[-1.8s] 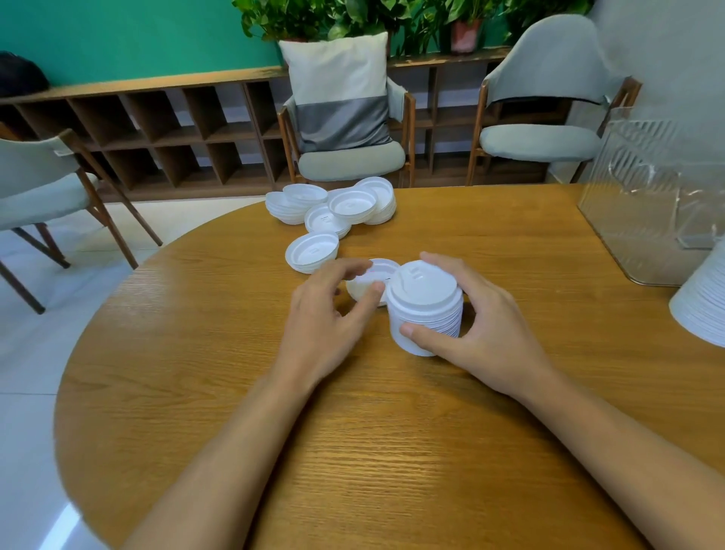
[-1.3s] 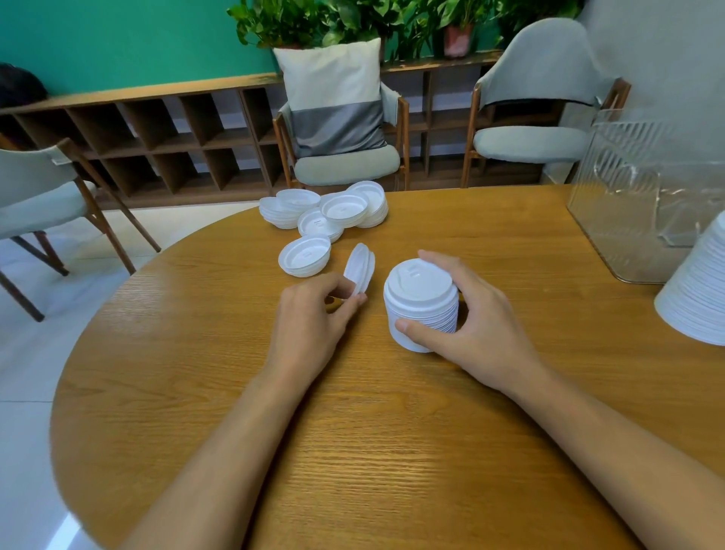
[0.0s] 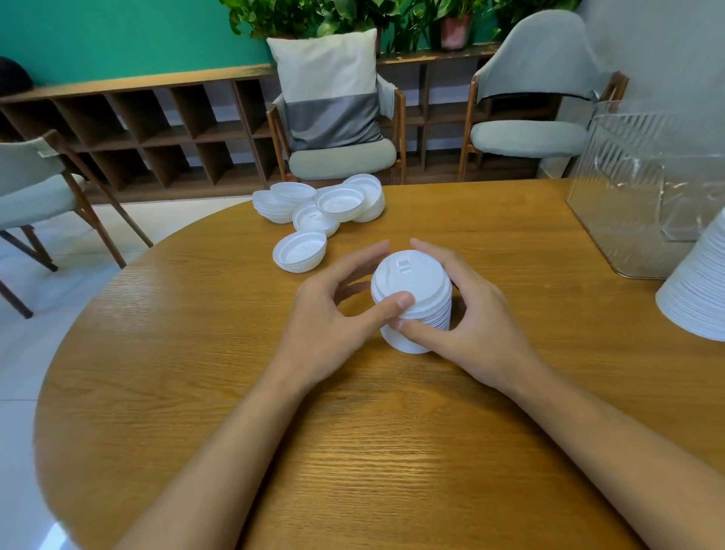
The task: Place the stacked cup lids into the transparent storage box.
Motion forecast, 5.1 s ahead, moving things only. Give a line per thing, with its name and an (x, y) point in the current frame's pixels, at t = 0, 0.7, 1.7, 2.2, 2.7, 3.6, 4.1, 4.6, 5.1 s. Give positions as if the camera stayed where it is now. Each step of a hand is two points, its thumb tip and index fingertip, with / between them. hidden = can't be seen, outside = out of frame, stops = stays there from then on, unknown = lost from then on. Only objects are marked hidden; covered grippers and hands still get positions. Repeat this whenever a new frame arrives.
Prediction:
white cup lid: (300, 248) (300, 248) (330, 260) (357, 244) (403, 273) (400, 279) (400, 282) (408, 281) (410, 279)
white cup lid: (300, 259) (300, 259) (342, 269) (336, 269) (327, 270) (327, 270) (334, 272) (336, 262) (350, 238)
left hand: (405, 298)/(385, 246) (362, 265)/(368, 256) (340, 287)/(327, 287) (343, 264)/(331, 221) (395, 284)/(380, 254) (420, 293)/(398, 249) (354, 264)/(352, 256) (344, 286)/(335, 287) (326, 255)/(318, 230)
right hand: (395, 326)/(411, 244) (389, 335)/(400, 249) (390, 333)/(402, 249) (399, 309)/(421, 234) (396, 318)/(412, 244) (392, 326)/(405, 244) (389, 329)/(404, 249) (394, 325)/(411, 249) (389, 322)/(411, 256)

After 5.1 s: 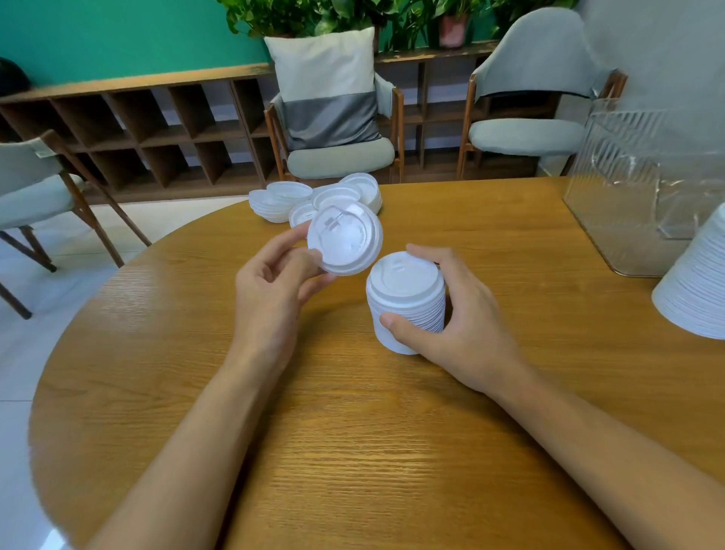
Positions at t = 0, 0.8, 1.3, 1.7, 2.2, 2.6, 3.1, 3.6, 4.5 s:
stack of white cup lids: (406, 303) (401, 302) (404, 302) (426, 287) (424, 286) (425, 287) (430, 287) (432, 290) (422, 291)
white cup lid: (344, 237) (398, 275) (402, 279) (424, 262) (422, 260) (424, 262) (430, 262) hidden hidden
white cup lid: (304, 215) (304, 215) (304, 215) (304, 215) (314, 217) (342, 248) (359, 236) (401, 241) (425, 257)
white cup lid: hidden hidden hidden hidden hidden (349, 260) (371, 267) stops
white cup lid: (336, 195) (336, 195) (336, 195) (336, 195) (336, 195) (359, 217) (385, 227) stops
white cup lid: (337, 209) (337, 209) (337, 209) (337, 209) (337, 209) (360, 225) (387, 235) stops
left hand: (321, 254)/(313, 229) (411, 295)/(392, 246) (417, 305)/(399, 255) (349, 273)/(340, 247) (320, 239)/(314, 220) (344, 268)/(348, 259) (357, 243)/(353, 234) (375, 241)/(374, 212) (452, 280)/(407, 242)
right hand: (384, 321)/(406, 255) (386, 323)/(402, 242) (382, 339)/(403, 257) (398, 316)/(423, 239) (398, 313)/(423, 239) (398, 316)/(423, 239) (401, 314)/(430, 239) (403, 300)/(441, 216) (403, 312)/(423, 236)

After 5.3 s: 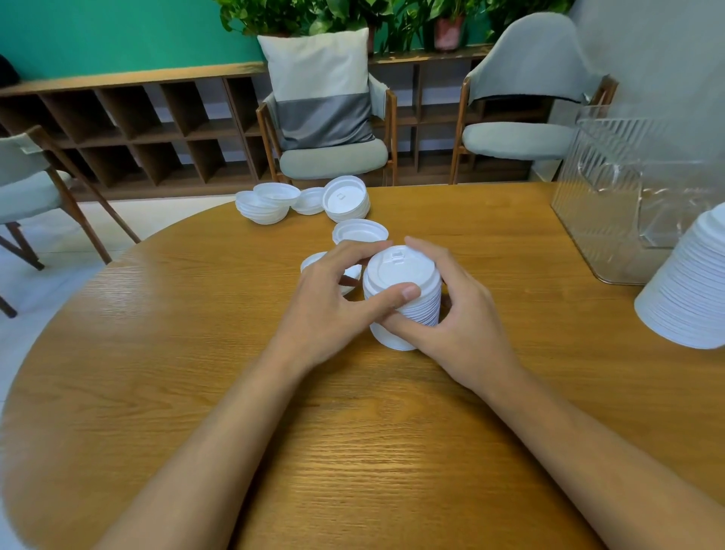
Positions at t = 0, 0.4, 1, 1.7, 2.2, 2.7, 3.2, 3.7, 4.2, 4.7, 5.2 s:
white cup lid: (326, 269) (333, 270) (347, 239) (386, 272) (383, 270) (397, 271) (398, 275) (413, 265) (417, 265) hidden hidden
white cup lid: (327, 277) (327, 277) (327, 277) (327, 277) (327, 277) (327, 277) (327, 277) (335, 275) (345, 253) (380, 253) (396, 264)
left hand: (407, 282)/(395, 246) (344, 288)/(346, 275) (325, 232)/(327, 217) (367, 254)/(374, 244) (407, 280)/(389, 246) (407, 291)/(389, 250) (407, 295)/(393, 250) (345, 300)/(353, 284) (346, 268)/(350, 241) (348, 245)/(358, 221) (381, 290)/(388, 231)
right hand: (380, 319)/(405, 245) (377, 318)/(404, 247) (380, 316)/(408, 246) (375, 321)/(397, 244) (373, 322)/(397, 244) (373, 322)/(401, 242) (374, 325)/(398, 246) (384, 313)/(415, 241) (383, 307)/(416, 241) (384, 303)/(420, 224) (383, 306)/(407, 238)

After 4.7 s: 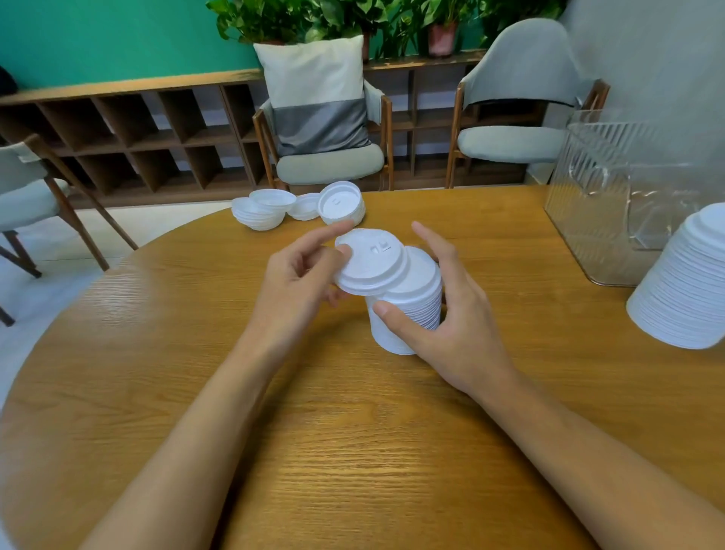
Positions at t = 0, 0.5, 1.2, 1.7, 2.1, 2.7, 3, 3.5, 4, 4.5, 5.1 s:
stack of white cup lids: (406, 304) (400, 305) (397, 305) (412, 291) (412, 290) (411, 291) (410, 295) (393, 313) (394, 309) (404, 300) (412, 297)
white cup lid: (370, 260) (386, 269) (393, 275) (409, 262) (410, 262) (410, 262) (408, 266) hidden hidden hidden hidden
white cup lid: (360, 239) (360, 239) (360, 239) (360, 239) (346, 255) (348, 240) (355, 233) (360, 287) (350, 288) (342, 282) (375, 278)
white cup lid: (363, 255) (363, 255) (363, 255) (363, 255) (355, 262) (350, 274) (350, 274) (350, 274) (350, 274) (354, 264) (340, 255)
left hand: (342, 251)/(352, 226) (375, 295)/(381, 236) (416, 296)/(382, 260) (353, 287)/(365, 254) (353, 282)/(353, 271) (334, 243)/(337, 232) (325, 234)/(334, 221) (365, 240)/(384, 249) (394, 292)/(384, 249) (348, 263)/(351, 255) (338, 275)/(332, 270)
right hand: (377, 308)/(412, 229) (376, 310)/(400, 243) (378, 331)/(397, 251) (382, 313)/(413, 240) (381, 312)/(415, 239) (387, 302)/(415, 237) (384, 299)/(415, 236) (371, 320)/(392, 247) (372, 325)/(393, 240) (375, 327)/(405, 249) (382, 318)/(417, 244)

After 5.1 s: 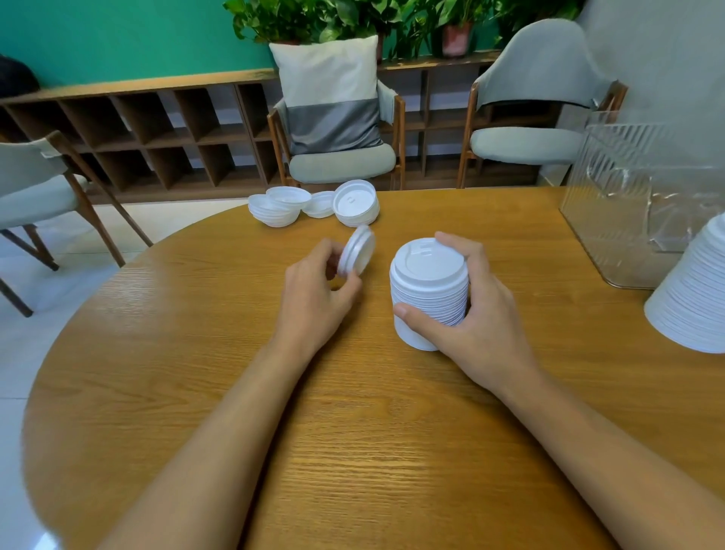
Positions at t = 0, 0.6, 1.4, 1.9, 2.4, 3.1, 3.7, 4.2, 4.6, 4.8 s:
stack of white cup lids: (429, 294) (417, 305) (412, 309) (411, 307) (412, 305) (430, 280) (428, 278) (432, 279) (448, 286) (476, 300)
white cup lid: (357, 252) (382, 252) (409, 272) (410, 274) (411, 274) (430, 250) (428, 248) (432, 248) (450, 254) (480, 266)
white cup lid: (355, 198) (355, 198) (355, 198) (355, 198) (355, 198) (355, 198) (362, 196) (366, 208) (389, 234) (404, 243)
white cup lid: (356, 208) (356, 208) (356, 208) (356, 208) (356, 208) (356, 208) (365, 206) (367, 218) (374, 233) (380, 233)
left hand: (354, 272)/(349, 267) (359, 244)/(361, 211) (395, 289)/(398, 228) (409, 293)/(394, 220) (427, 295)/(404, 237) (362, 265)/(355, 237) (355, 220)/(353, 202) (354, 232)/(358, 223) (380, 260)/(376, 252) (382, 243)/(380, 224)
right hand: (399, 314)/(435, 241) (392, 315)/(425, 236) (392, 318)/(418, 240) (390, 316)/(417, 243) (387, 340)/(414, 250) (400, 306)/(440, 230) (400, 302)/(440, 230) (402, 302)/(441, 231) (416, 306)/(457, 236) (441, 321)/(485, 244)

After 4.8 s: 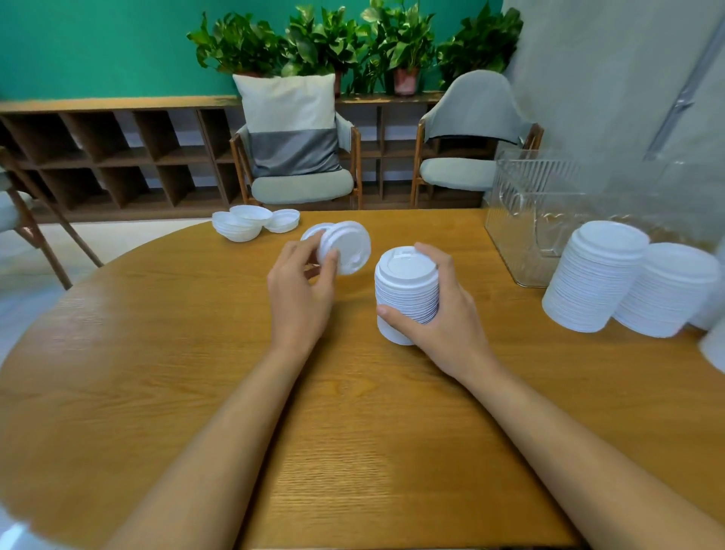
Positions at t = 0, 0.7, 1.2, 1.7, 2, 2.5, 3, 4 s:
stack of white cup lids: (407, 295) (423, 311) (421, 314) (419, 313) (415, 311) (415, 308) (416, 309) (380, 283)
white cup lid: (344, 247) (405, 263) (410, 274) (413, 273) (417, 272) (420, 273) (418, 274) (375, 251)
white cup lid: (317, 238) (317, 238) (317, 238) (317, 238) (317, 238) (317, 238) (317, 238) (318, 253)
left hand: (332, 251)/(330, 235) (373, 255)/(376, 253) (396, 293)/(398, 267) (404, 295)/(404, 250) (425, 297)/(406, 258) (417, 298)/(407, 251) (397, 276)/(403, 259) (319, 276)/(320, 270)
right hand: (379, 313)/(413, 251) (411, 307)/(441, 246) (409, 306)/(425, 254) (406, 308)/(424, 253) (399, 316)/(427, 245) (401, 315)/(428, 244) (390, 335)/(418, 263) (357, 307)/(386, 238)

